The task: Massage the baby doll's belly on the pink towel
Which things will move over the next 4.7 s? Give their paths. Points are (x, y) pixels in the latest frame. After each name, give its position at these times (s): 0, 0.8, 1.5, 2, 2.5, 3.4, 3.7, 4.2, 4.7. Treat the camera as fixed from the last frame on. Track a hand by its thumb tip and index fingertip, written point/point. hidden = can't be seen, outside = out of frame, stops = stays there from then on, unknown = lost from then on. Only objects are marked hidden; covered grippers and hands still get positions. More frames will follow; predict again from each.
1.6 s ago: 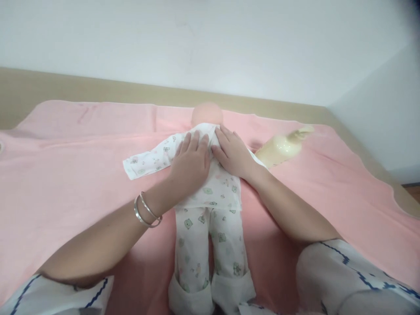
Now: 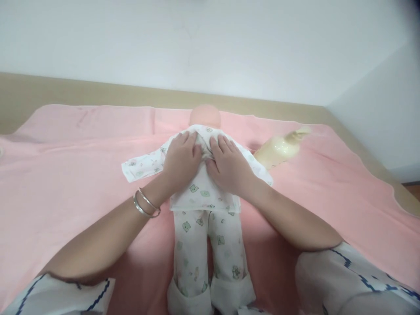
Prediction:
left hand: (197, 145)/(197, 135) (198, 143)/(205, 140) (207, 159)/(208, 142) (204, 154)/(205, 139) (199, 148)/(198, 134) stops
right hand: (208, 158)/(211, 139) (205, 167)/(209, 143) (213, 153)/(207, 144) (213, 152)/(215, 137) (210, 155)/(213, 137) (218, 152)/(216, 121) (207, 159)/(203, 140) (209, 162)/(199, 142) (207, 159)/(198, 141)

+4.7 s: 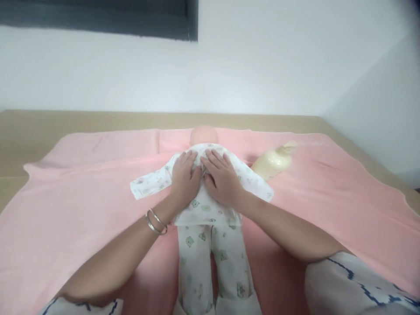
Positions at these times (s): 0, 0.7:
left hand: (197, 165)/(197, 153) (251, 129)/(270, 139)
right hand: (207, 174)/(199, 158) (299, 116)/(299, 89)

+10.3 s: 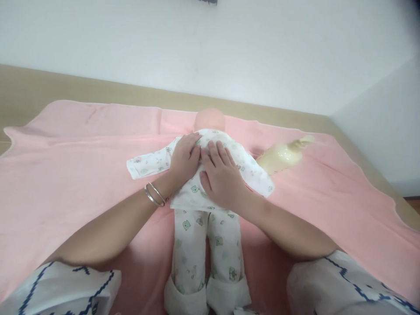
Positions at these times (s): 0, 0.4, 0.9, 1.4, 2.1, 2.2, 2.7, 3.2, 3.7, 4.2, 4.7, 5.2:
left hand: (196, 146)/(203, 137) (198, 145)/(203, 138) (198, 144)/(203, 137) (207, 155)/(208, 142) (204, 145)/(200, 135) (204, 146)/(200, 136) (206, 155)/(212, 149) (201, 144)/(202, 138) (209, 159)/(209, 146) (199, 143)/(205, 142) (210, 163)/(211, 151) (205, 146)/(206, 136)
right hand: (201, 173)/(200, 150) (207, 158)/(215, 137) (205, 156)/(206, 137) (210, 149)/(216, 132) (211, 163)/(213, 147) (211, 157)/(216, 142) (213, 153)/(221, 136) (211, 164)/(217, 148) (215, 149)/(218, 139) (210, 166)/(211, 148) (219, 146)/(216, 141) (212, 159)/(217, 146)

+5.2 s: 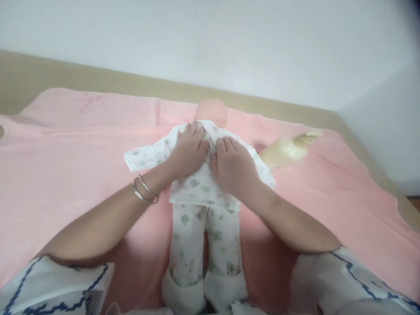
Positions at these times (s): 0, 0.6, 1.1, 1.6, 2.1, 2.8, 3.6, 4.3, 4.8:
left hand: (206, 139)/(206, 129) (205, 141)/(206, 129) (206, 148)/(206, 141) (205, 147)/(207, 150) (204, 141)/(204, 134) (207, 143)/(206, 132) (211, 153)/(210, 137) (208, 145)/(205, 132) (207, 143)/(211, 141)
right hand: (213, 153)/(218, 139) (215, 144)/(218, 127) (216, 146)/(218, 127) (213, 152)/(218, 135) (215, 149)/(214, 144) (214, 150)/(218, 135) unknown

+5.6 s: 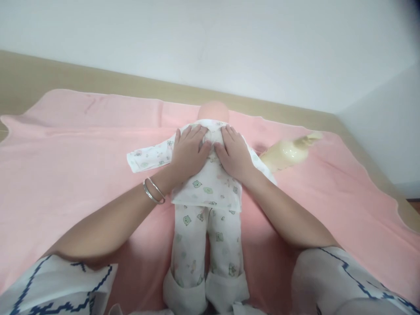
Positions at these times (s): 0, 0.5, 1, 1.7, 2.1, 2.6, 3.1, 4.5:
right hand: (217, 143)/(222, 128) (216, 143)/(221, 128) (213, 158)/(216, 140) (219, 150)/(218, 133) (213, 156)/(216, 137) (219, 142)/(220, 131) (211, 159)/(220, 137) (216, 152)/(212, 133)

